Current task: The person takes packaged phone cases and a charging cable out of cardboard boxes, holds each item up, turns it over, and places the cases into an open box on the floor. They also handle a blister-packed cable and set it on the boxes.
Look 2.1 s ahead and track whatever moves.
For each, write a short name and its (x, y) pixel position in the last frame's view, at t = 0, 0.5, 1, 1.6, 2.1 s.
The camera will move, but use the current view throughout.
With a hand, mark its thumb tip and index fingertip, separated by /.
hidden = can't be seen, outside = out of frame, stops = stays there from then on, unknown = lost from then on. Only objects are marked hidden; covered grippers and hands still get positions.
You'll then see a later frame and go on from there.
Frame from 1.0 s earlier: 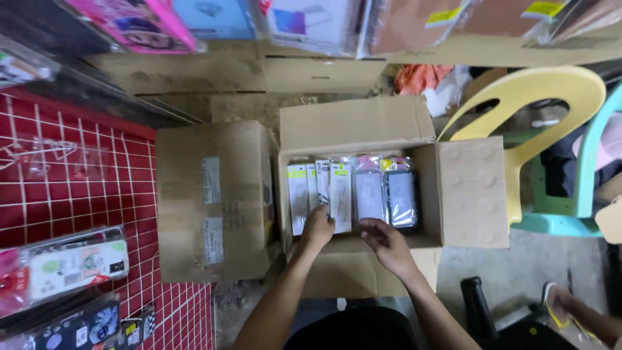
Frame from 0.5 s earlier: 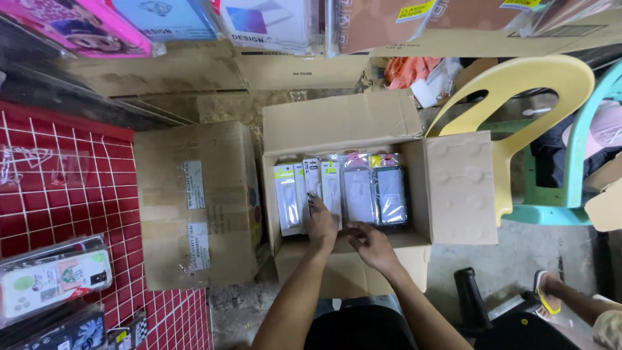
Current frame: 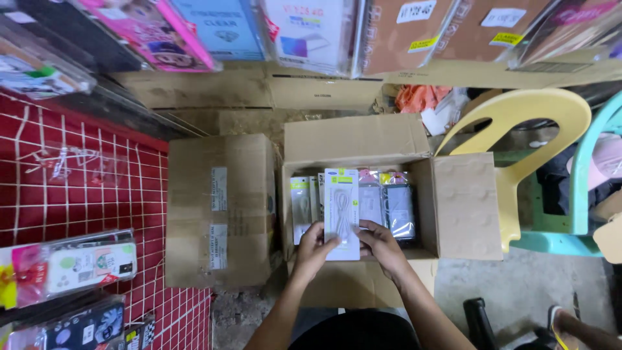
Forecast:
white and green blister-packed charging cable: (341, 214) (328, 214) (307, 219) (298, 217) (313, 214)
left hand: (339, 238)/(335, 229) (323, 277)/(315, 256) (286, 259)/(302, 221) (263, 254)/(312, 229) (307, 276)/(257, 234)
right hand: (358, 232)/(356, 225) (347, 253)/(342, 243) (310, 311)/(304, 279) (306, 324)/(299, 297) (332, 257)/(326, 238)

